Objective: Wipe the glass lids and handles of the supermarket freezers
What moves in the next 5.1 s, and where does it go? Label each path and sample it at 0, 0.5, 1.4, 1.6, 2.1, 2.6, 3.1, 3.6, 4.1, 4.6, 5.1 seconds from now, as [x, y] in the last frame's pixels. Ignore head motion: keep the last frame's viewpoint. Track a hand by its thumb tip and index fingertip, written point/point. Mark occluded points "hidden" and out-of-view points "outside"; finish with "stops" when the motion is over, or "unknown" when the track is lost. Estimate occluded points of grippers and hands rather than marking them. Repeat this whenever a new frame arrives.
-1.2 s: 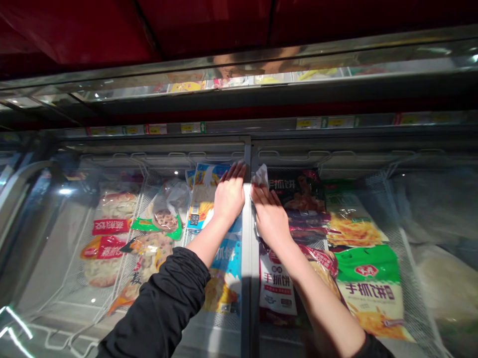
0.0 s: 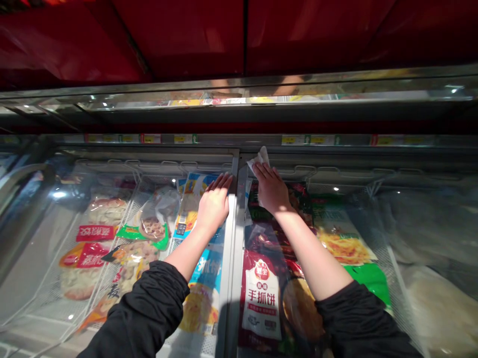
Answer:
white cleaning wipe: [260, 161] [273, 161] [340, 165] [300, 163] [383, 160] [305, 173] [327, 208] [318, 242] [300, 272] [391, 215] outside
left hand: [224, 194]/[233, 179] [224, 195]/[232, 179] [229, 196]/[237, 185] [238, 201]/[249, 194] [297, 201]/[297, 185] [291, 201]/[295, 183] [287, 205]/[295, 187] [282, 300]/[291, 273] [283, 299]/[291, 273] [326, 289]/[322, 262] [384, 261]/[392, 238]
right hand: [260, 181]/[250, 166] [274, 182]/[265, 166] [335, 180]/[330, 162] [304, 184]/[289, 168] [381, 182]/[374, 161] [318, 194]/[299, 181] [334, 240]/[316, 214] [340, 282]/[315, 252] [315, 314]/[289, 290] [382, 234]/[376, 212] [476, 267]/[474, 241]

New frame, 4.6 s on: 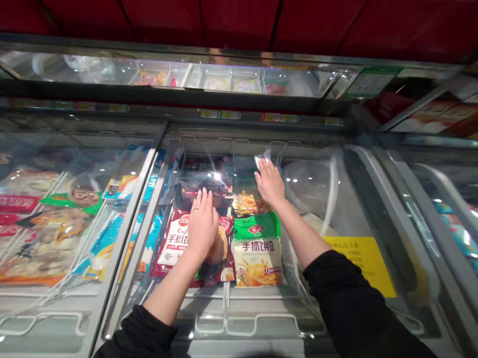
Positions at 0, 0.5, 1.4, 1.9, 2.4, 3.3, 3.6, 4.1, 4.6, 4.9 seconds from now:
white cleaning wipe: [263, 160] [314, 173] [311, 157] [324, 178] [339, 176] [237, 213] [273, 175] [183, 198] [232, 206] [169, 200]
left hand: [212, 209]/[212, 192] [256, 190]/[262, 175] [253, 191]/[261, 177] [255, 192]/[263, 180] [231, 239]/[249, 221] [205, 239]/[213, 216] [186, 256]/[200, 234] [179, 254]/[177, 227] [122, 268]/[139, 236] [105, 276]/[117, 245]
right hand: [257, 173]/[258, 161] [308, 190]/[310, 175] [307, 174]/[305, 162] [313, 198]/[312, 182] [331, 194]/[332, 178] [241, 247]/[233, 225] [266, 190]/[271, 175] [182, 226]/[176, 203] [226, 232]/[229, 209] [159, 226]/[160, 202]

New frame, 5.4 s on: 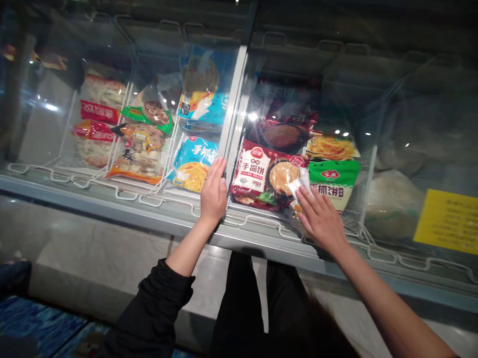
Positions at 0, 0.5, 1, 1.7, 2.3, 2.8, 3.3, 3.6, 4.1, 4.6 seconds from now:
white cleaning wipe: [300, 185] [234, 155] [346, 188] [334, 199] [431, 197] outside [410, 168] [443, 140] [477, 209] [362, 223]
left hand: [222, 180]/[227, 160] [219, 178]/[222, 158] [239, 182]/[236, 162] [346, 198]/[338, 176] [342, 202]/[340, 179] [340, 202]/[342, 179] [337, 202]/[342, 179] [336, 201]/[341, 179] [339, 201]/[345, 179] [342, 201]/[342, 178]
right hand: [298, 210]/[293, 190] [225, 188]/[222, 165] [331, 217]/[339, 195] [332, 232]/[327, 211] [391, 220]/[423, 199] [472, 215]/outside [381, 198]/[406, 173] [415, 168]/[438, 140] [436, 229]/[462, 208] [355, 252]/[357, 229]

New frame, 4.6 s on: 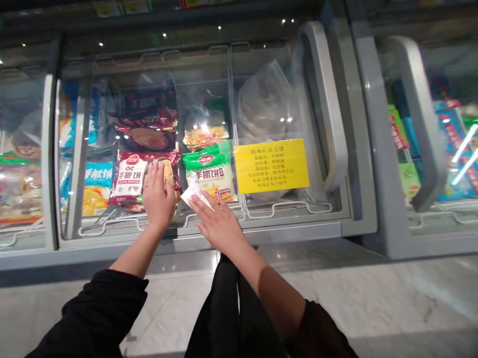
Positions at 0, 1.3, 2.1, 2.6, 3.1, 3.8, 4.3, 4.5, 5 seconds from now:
white cleaning wipe: [194, 196] [196, 204] [231, 198] [303, 208] [306, 199] [351, 177] [337, 120] [326, 87] [290, 50]
left hand: [169, 182]/[163, 162] [180, 196]/[179, 177] [256, 225]/[243, 200] [297, 229]/[315, 221] [309, 224]/[320, 210] [341, 165]/[322, 151] [329, 107]/[325, 79] [317, 72]/[318, 42] [315, 32]/[311, 13]
right hand: [197, 225]/[189, 203] [227, 220]/[217, 199] [260, 213]/[250, 195] [363, 218]/[354, 197] [367, 195]/[360, 172] [351, 157]/[350, 134] [360, 144]/[358, 120] [340, 112]/[342, 84] [342, 93]/[343, 66]

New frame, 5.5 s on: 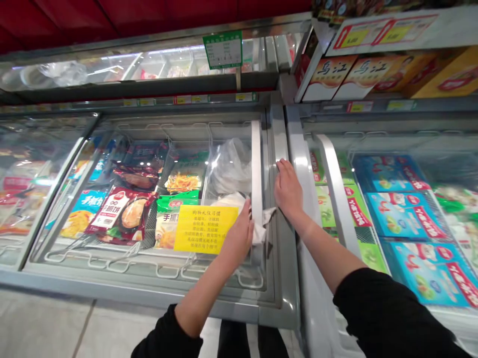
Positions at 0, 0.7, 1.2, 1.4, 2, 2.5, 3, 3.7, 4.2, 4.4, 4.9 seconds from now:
white cleaning wipe: [252, 221] [252, 191] [248, 185] [239, 173] [264, 175] [266, 160] [266, 122] [270, 230] [263, 274] [231, 257] [242, 168]
left hand: [248, 219]/[247, 197] [242, 215]/[258, 202] [239, 195]/[250, 184] [235, 181]/[237, 170] [264, 203]/[252, 174] [257, 195]/[250, 179] [255, 196]/[250, 180] [251, 192]/[252, 178] [243, 253]/[247, 233] [222, 282]/[226, 256] [202, 208]/[202, 192]
right hand: [279, 174]/[275, 161] [279, 176]/[274, 161] [277, 177]/[274, 160] [274, 178]/[269, 162] [270, 183]/[263, 168] [261, 180]/[257, 168] [262, 136]/[260, 129] [272, 259]/[259, 241] [265, 299]/[251, 285] [238, 282]/[224, 267] [236, 186]/[233, 171]

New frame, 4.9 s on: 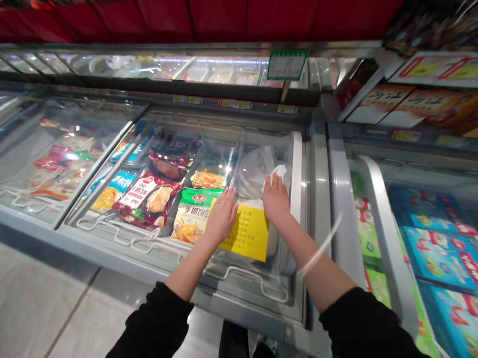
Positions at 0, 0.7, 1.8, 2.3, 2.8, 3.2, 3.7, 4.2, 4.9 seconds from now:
white cleaning wipe: [279, 174] [270, 146] [259, 120] [241, 159] [210, 126] [203, 149] [176, 113] [202, 141] [142, 162]
left hand: [235, 204]/[237, 190] [228, 184]/[235, 170] [225, 187]/[234, 169] [205, 175]/[204, 163] [175, 174]/[180, 157] [154, 152]/[157, 138] [142, 142]/[136, 129] [125, 154]/[127, 141] [113, 151]/[113, 140]
right hand: [269, 191]/[267, 176] [267, 157]/[265, 145] [245, 131]/[253, 124] [238, 176]/[236, 163] [203, 137]/[204, 130] [198, 165]/[198, 151] [171, 123]/[174, 117] [193, 153]/[202, 140] [137, 180]/[134, 170]

